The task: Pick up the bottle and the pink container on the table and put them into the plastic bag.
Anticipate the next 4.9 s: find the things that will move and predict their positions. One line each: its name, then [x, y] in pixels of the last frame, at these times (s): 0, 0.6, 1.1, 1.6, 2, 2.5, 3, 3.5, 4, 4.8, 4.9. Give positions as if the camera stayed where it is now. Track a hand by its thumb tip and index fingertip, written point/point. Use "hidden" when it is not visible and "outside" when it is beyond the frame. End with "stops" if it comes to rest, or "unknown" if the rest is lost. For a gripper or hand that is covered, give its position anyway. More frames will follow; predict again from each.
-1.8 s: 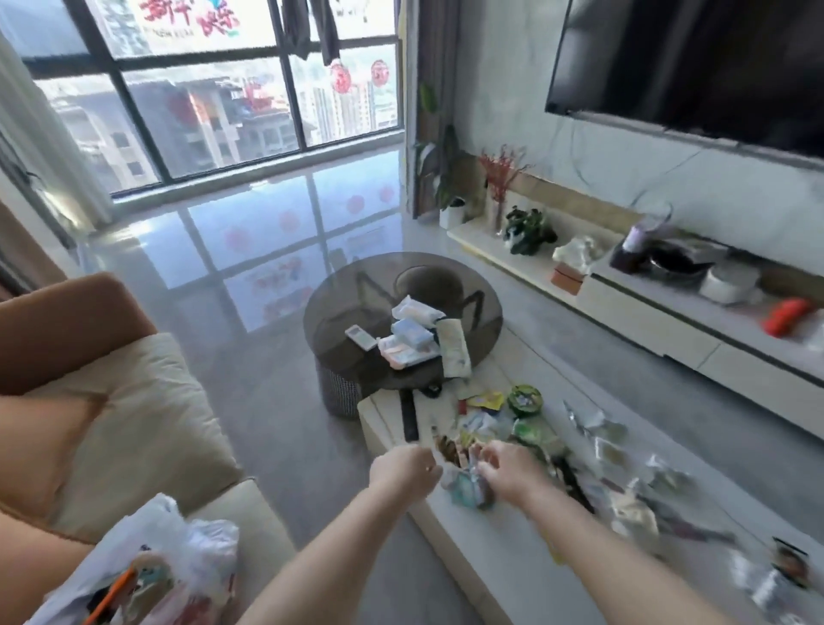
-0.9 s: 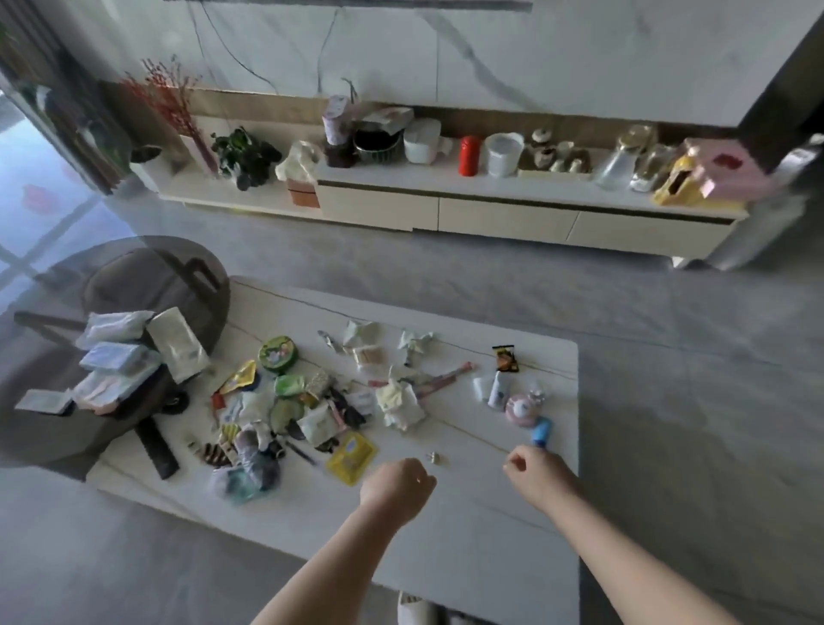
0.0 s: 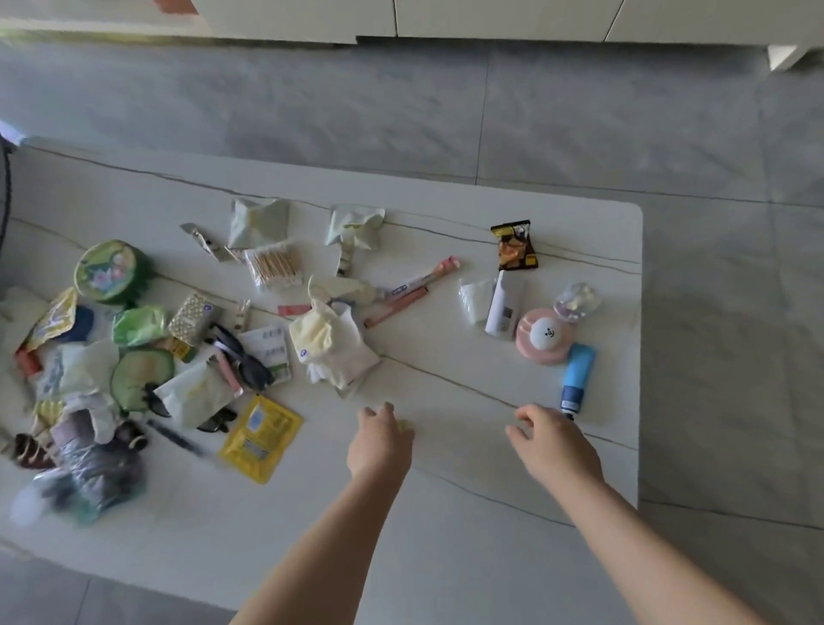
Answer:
blue tube: [575, 379] [575, 367] [599, 340] [564, 292] [567, 304] [529, 348] outside hidden hidden outside outside
white rectangular bottle: [503, 305] [503, 305] [503, 305] [510, 293] [500, 303] [407, 389] hidden hidden hidden hidden hidden
small clear bottle of beads: [577, 302] [577, 302] [577, 302] [558, 292] [557, 306] [496, 375] hidden hidden hidden hidden hidden
left hand: [407, 423]/[392, 410] [456, 387]/[454, 371] [473, 328]/[482, 327] [514, 311]/[491, 294] [507, 325]/[488, 317] [433, 391]/[414, 390] unknown
right hand: [514, 417]/[518, 407] [571, 374]/[595, 353] [592, 356]/[618, 336] [559, 295]/[575, 274] [553, 307]/[572, 290] [484, 398]/[519, 362] unknown

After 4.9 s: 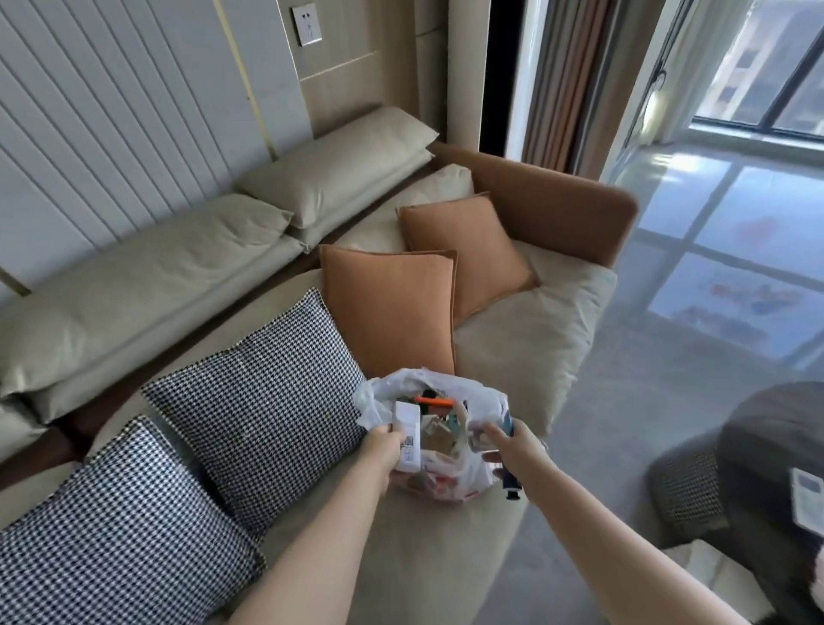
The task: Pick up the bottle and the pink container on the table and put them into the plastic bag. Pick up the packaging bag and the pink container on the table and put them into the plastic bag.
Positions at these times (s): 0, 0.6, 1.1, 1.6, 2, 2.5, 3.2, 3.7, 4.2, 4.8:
blue tube: [509, 451] [463, 403] [441, 461] [441, 461] hidden hidden hidden hidden hidden hidden
white rectangular bottle: [407, 436] [407, 369] [413, 377] [419, 386] [426, 404] hidden hidden hidden hidden hidden
small clear bottle of beads: [483, 434] [435, 375] hidden hidden hidden hidden hidden hidden hidden hidden
left hand: [403, 430]/[411, 429] [411, 379]/[405, 376] [417, 409]/[405, 405] [428, 401]/[426, 397] [491, 429]/[492, 425] [675, 620]/[664, 605] outside outside unknown
right hand: [479, 420]/[484, 425] [432, 364]/[444, 371] [436, 403]/[441, 391] [448, 402]/[451, 391] [509, 437]/[510, 427] outside outside unknown

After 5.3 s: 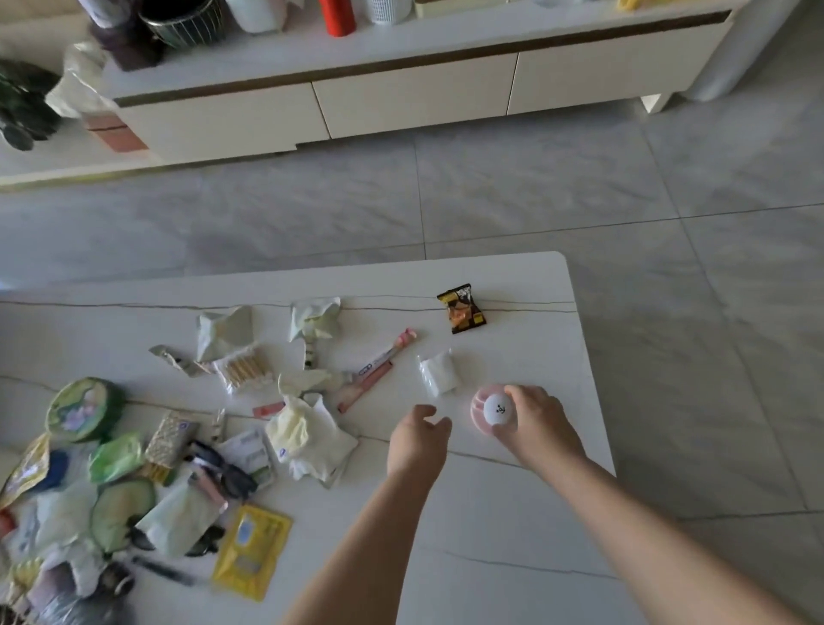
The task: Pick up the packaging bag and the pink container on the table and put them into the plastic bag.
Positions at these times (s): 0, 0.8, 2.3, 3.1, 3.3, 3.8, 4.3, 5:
round pink container: [494, 408] [486, 412] [477, 448] outside hidden hidden hidden hidden
small clear packet of white items: [438, 372] [442, 356] [412, 431] outside hidden hidden hidden hidden
black and orange snack packet: [461, 308] [461, 308] [391, 403] outside hidden hidden hidden hidden
left hand: [444, 416]/[433, 403] [448, 362]/[428, 355] [419, 434]/[390, 408] unknown
right hand: [491, 413]/[496, 395] [481, 399]/[485, 383] [460, 466]/[466, 441] unknown

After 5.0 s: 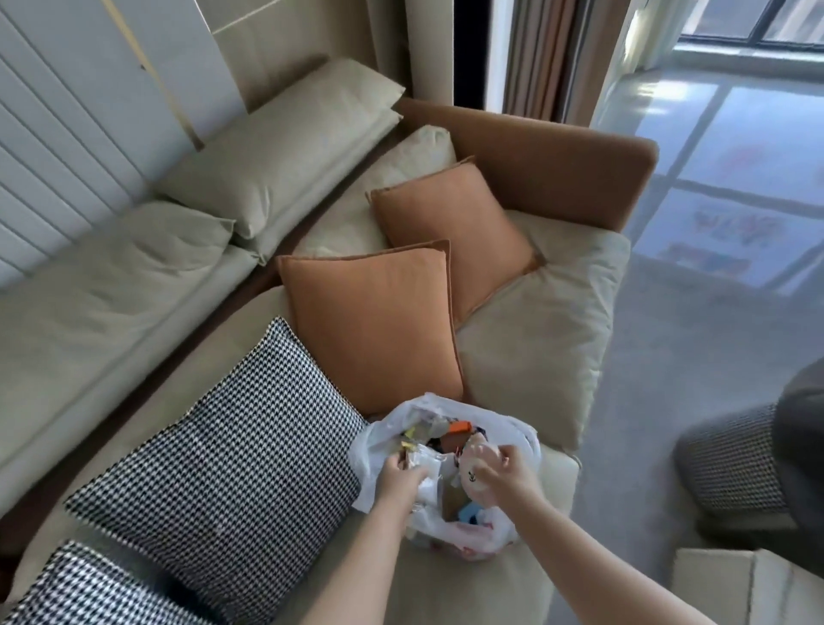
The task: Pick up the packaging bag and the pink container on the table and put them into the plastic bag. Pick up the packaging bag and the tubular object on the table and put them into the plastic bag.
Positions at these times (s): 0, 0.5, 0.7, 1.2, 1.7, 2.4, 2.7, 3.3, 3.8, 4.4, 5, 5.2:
round pink container: [479, 469] [452, 432] stops
small clear packet of white items: [426, 472] [410, 457] [418, 457] [435, 463] stops
black and orange snack packet: [409, 450] [414, 433] stops
left hand: [425, 472]/[412, 454] [415, 459]/[402, 443] [423, 458]/[406, 445] [549, 564]/[546, 540] outside outside unknown
right hand: [474, 460]/[487, 455] [473, 459]/[477, 438] [481, 469]/[488, 453] [632, 596]/[620, 566] outside unknown

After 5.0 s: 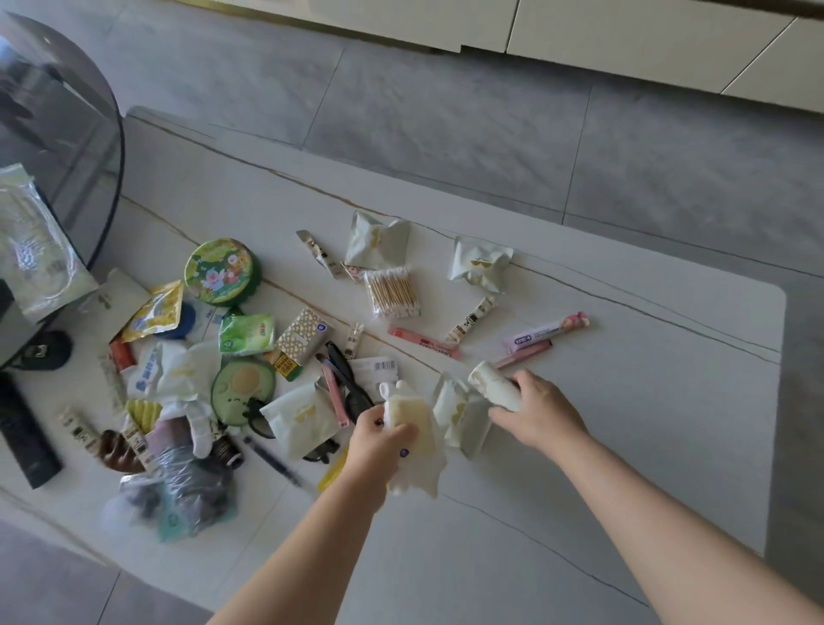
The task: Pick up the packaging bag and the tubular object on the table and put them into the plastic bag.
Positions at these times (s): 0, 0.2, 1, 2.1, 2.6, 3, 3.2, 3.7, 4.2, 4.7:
cream and white soft packets: [413, 438] [393, 455] [370, 388] [380, 397] [358, 458] outside hidden hidden hidden hidden
white tube: [496, 385] [452, 393] [453, 386] [464, 395] [470, 406] [374, 521] outside hidden hidden hidden
pale green sachet: [461, 415] [441, 430] [440, 432] [454, 444] [453, 478] outside hidden hidden hidden hidden
white square sachet: [300, 420] [300, 420] [300, 420] [282, 405] stops
black sunglasses: [349, 384] [349, 384] [325, 359] [309, 446] stops
left hand: [414, 430]/[409, 418] [396, 448]/[392, 436] [374, 378]/[350, 371] [377, 396]/[355, 388] [360, 429]/[338, 424] outside/[127, 620] outside unknown
right hand: [490, 405]/[509, 390] [443, 411]/[464, 384] [452, 409]/[478, 373] [460, 415]/[488, 369] [457, 437]/[490, 388] [352, 590]/[397, 477] outside unknown

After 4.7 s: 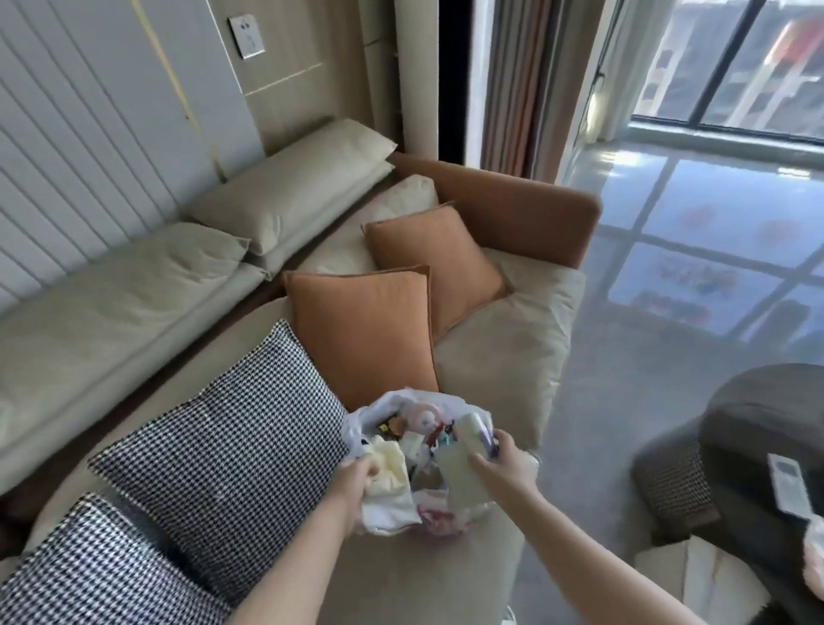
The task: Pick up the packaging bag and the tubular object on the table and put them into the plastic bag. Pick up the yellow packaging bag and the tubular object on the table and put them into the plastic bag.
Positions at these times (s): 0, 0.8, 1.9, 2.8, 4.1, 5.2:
cream and white soft packets: [386, 482] [406, 439] [424, 467] hidden hidden hidden
white tube: [474, 436] [420, 415] [458, 435] hidden hidden hidden
pale green sachet: [461, 475] hidden [455, 459] hidden hidden hidden
left hand: [378, 471]/[385, 472] [400, 439]/[395, 443] [580, 549]/[574, 544] outside outside outside
right hand: [474, 457]/[480, 449] [425, 429]/[427, 415] [598, 550]/[596, 551] outside outside outside

